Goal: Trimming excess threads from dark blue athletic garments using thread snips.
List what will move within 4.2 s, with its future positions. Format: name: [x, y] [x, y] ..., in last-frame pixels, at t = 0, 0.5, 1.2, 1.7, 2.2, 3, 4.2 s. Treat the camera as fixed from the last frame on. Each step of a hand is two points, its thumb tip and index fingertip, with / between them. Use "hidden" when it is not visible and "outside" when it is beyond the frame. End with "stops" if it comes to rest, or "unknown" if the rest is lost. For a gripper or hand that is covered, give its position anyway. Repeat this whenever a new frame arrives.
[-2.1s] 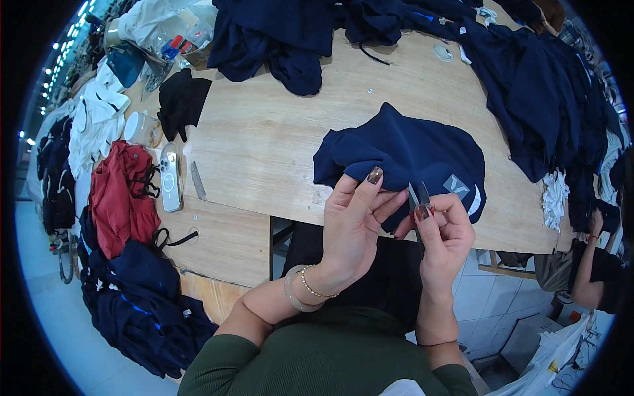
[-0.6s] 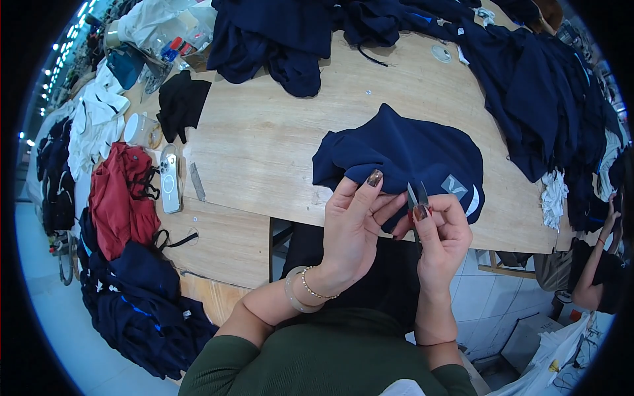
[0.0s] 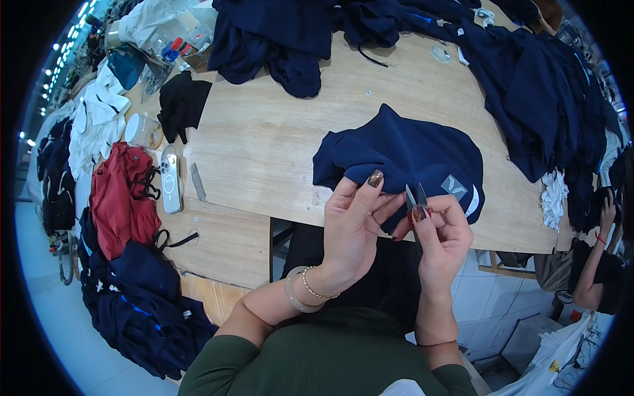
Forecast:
red-handled thread snips: [419, 208] [423, 208] [418, 208] [422, 210] [418, 209] [470, 190] [469, 173]
right hand: [419, 211]/[417, 212] [423, 210]/[421, 211] [419, 210]/[417, 212] [424, 213]/[423, 214] [418, 211]/[417, 214] [466, 195]/[460, 172] [446, 158]/[448, 149]

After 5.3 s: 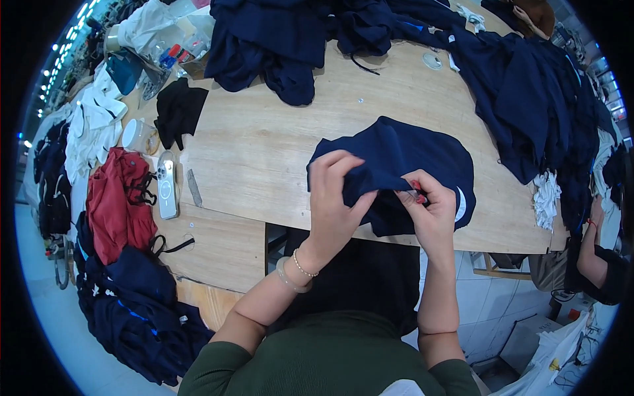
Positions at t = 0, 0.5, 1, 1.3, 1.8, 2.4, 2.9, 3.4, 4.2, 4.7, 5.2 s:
navy shorts with white stripe: [396, 168] [391, 176] [393, 172] [393, 169] [393, 169] [393, 168] [392, 166] [391, 165] [390, 175] [396, 171] [373, 168]
red-handled thread snips: [418, 193] [426, 158] [430, 191] [418, 189] [423, 187] [417, 187] [414, 188] [413, 185] [484, 218] [479, 215] [479, 215]
left hand: [366, 181]/[359, 167] [368, 185]/[380, 190] [353, 178]/[378, 168] [356, 180]/[384, 172] [361, 177]/[382, 169] [360, 177]/[383, 169] [356, 176]/[382, 167] [360, 179]/[380, 176] [286, 162]/[296, 161] [390, 234]/[407, 211] [104, 81]/[122, 56]
right hand: [401, 190]/[405, 182] [408, 161]/[412, 153] [416, 198]/[431, 185] [402, 196]/[421, 183] [408, 193]/[426, 180] [403, 195]/[420, 181] [402, 197]/[419, 178] [402, 195]/[419, 176] [475, 211]/[469, 213] [471, 214]/[466, 214] [576, 239]/[578, 214]

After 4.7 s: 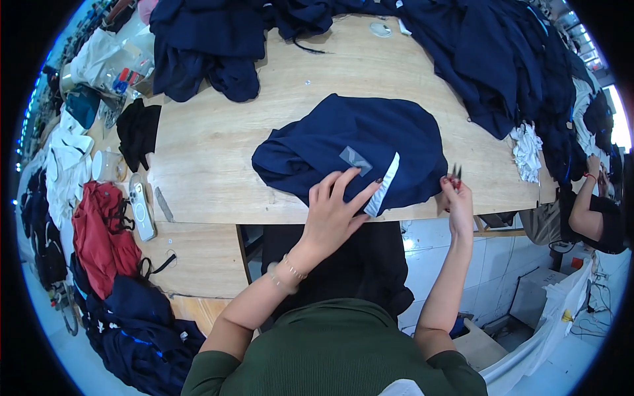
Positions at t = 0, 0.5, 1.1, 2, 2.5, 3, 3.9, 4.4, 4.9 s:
navy shorts with white stripe: [357, 148] [280, 154] [340, 113] [291, 174] [317, 138] [321, 126] [323, 148] stops
red-handled thread snips: [456, 179] [455, 180] [455, 180] [480, 142] [440, 121] [513, 119] [446, 176] [442, 184] [449, 179]
left hand: [360, 215]/[372, 188] [54, 132]/[63, 105] [297, 194]/[283, 194] [137, 148]/[138, 147] [220, 121]/[201, 115] [152, 164]/[153, 156] [405, 158]/[410, 139] [401, 145]/[398, 143] [395, 151]/[398, 149]
right hand: [446, 179]/[441, 180] [566, 192]/[564, 165] [444, 175]/[440, 170] [471, 143]/[468, 138] [429, 112]/[424, 124] [488, 113]/[488, 112] [431, 170]/[432, 178] [425, 181]/[429, 186] [432, 178]/[434, 183]

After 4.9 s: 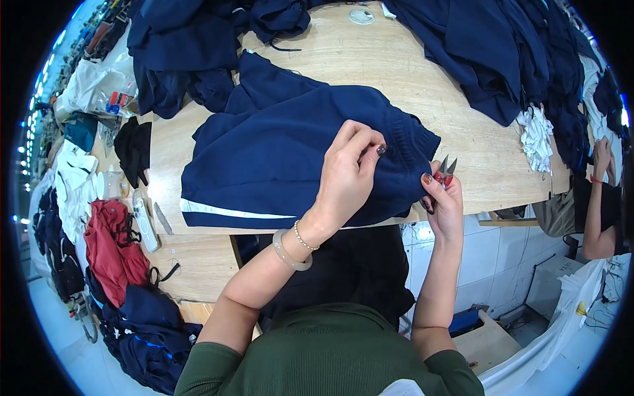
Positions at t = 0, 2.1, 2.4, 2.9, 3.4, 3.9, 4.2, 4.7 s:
navy shorts with white stripe: [302, 153] [307, 156] [291, 156] [265, 145] [322, 142] [331, 139] [323, 139] [323, 144]
red-handled thread snips: [444, 176] [455, 152] [457, 144] [276, 187] [473, 117] [483, 122] [465, 124] [441, 181]
left hand: [378, 150]/[381, 147] [180, 197]/[185, 193] [196, 198]/[202, 199] [220, 183]/[225, 175] [257, 194]/[252, 191] [274, 180]/[275, 171] [256, 165]/[257, 154] [266, 186]/[275, 206]
right hand: [424, 176]/[427, 181] [439, 150]/[438, 150] [446, 146]/[444, 144] [254, 197]/[244, 166] [455, 109]/[450, 109] [466, 114]/[466, 120] [450, 125]/[452, 128] [431, 181]/[429, 176]

